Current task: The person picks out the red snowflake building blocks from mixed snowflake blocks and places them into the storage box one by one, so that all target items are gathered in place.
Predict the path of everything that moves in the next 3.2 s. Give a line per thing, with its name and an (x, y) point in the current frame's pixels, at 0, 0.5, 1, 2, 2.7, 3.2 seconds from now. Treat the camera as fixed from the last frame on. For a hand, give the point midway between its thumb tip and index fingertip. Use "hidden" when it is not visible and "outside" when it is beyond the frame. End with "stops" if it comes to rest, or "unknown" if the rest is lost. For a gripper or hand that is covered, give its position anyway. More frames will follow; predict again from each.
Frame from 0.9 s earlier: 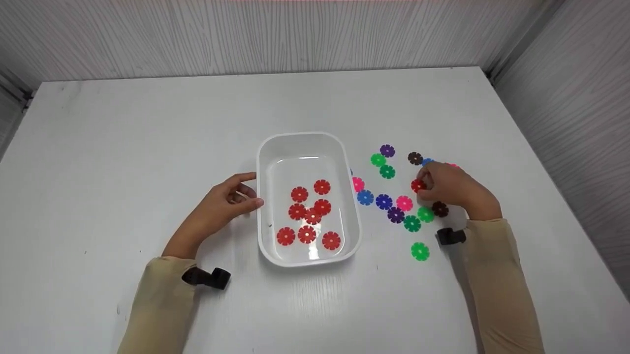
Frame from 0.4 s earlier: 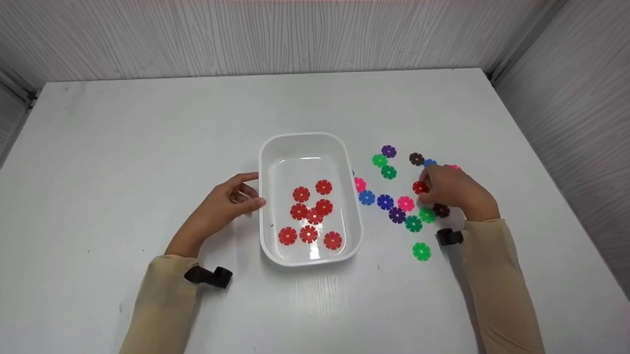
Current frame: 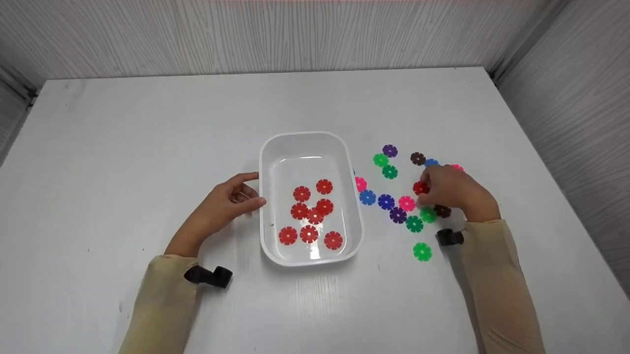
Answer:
red snowflake block: (420, 188) (418, 186) (411, 195) (411, 193) (396, 171) (355, 160)
right hand: (416, 191) (415, 187) (409, 182) (407, 194) (392, 171) (351, 161)

